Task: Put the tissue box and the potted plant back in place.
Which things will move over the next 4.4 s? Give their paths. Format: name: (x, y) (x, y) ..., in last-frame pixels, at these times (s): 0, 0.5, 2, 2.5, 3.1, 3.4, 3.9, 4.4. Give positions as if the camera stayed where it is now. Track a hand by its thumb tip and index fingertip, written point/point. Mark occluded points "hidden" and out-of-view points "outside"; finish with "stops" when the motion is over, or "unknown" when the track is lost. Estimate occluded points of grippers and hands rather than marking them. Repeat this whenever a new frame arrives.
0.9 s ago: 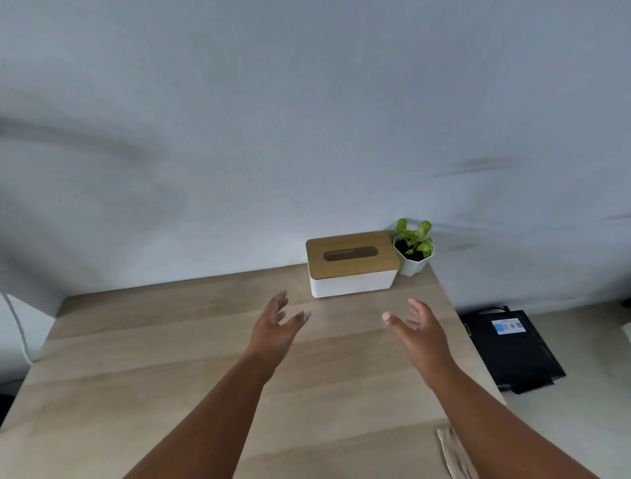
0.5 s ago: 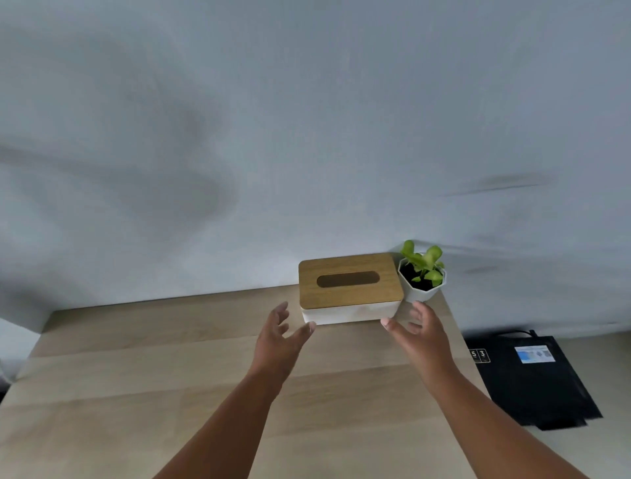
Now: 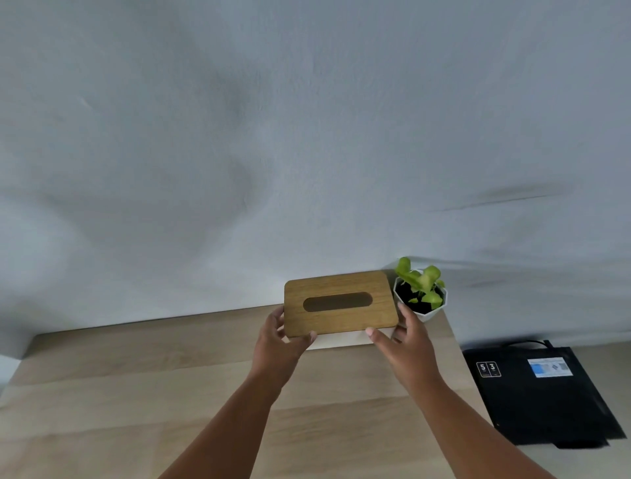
white tissue box with wooden lid: (340, 308) (334, 309) (200, 335) (194, 328) stops
left hand: (314, 335)/(291, 309) (308, 335)/(282, 309) (164, 367)/(141, 337) (158, 355)/(138, 329) (162, 351)/(139, 325) (162, 351)/(139, 325) (161, 352)/(137, 328) (143, 367)/(113, 341)
right hand: (369, 329)/(398, 302) (362, 331)/(392, 302) (214, 360)/(252, 328) (207, 350)/(243, 321) (209, 346)/(244, 318) (209, 346)/(244, 317) (212, 345)/(245, 317) (212, 364)/(243, 332)

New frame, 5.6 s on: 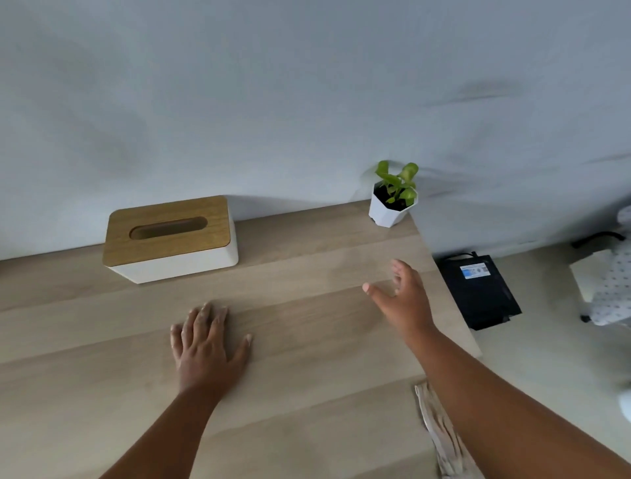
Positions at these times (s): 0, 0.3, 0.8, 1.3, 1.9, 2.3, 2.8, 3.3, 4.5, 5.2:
small green plant in white pot: (393, 198) (393, 198) (393, 198) (393, 196) (380, 205) (351, 211) (311, 212) (277, 214) (262, 219) (258, 219)
right hand: (367, 285)/(392, 261) (379, 253)/(412, 234) (379, 221)/(420, 205) (375, 207)/(406, 190) (362, 220)/(392, 197) (334, 228)/(362, 200) (296, 232)/(320, 201) (264, 236)/(287, 203) (243, 244)/(281, 207) (247, 244)/(274, 213)

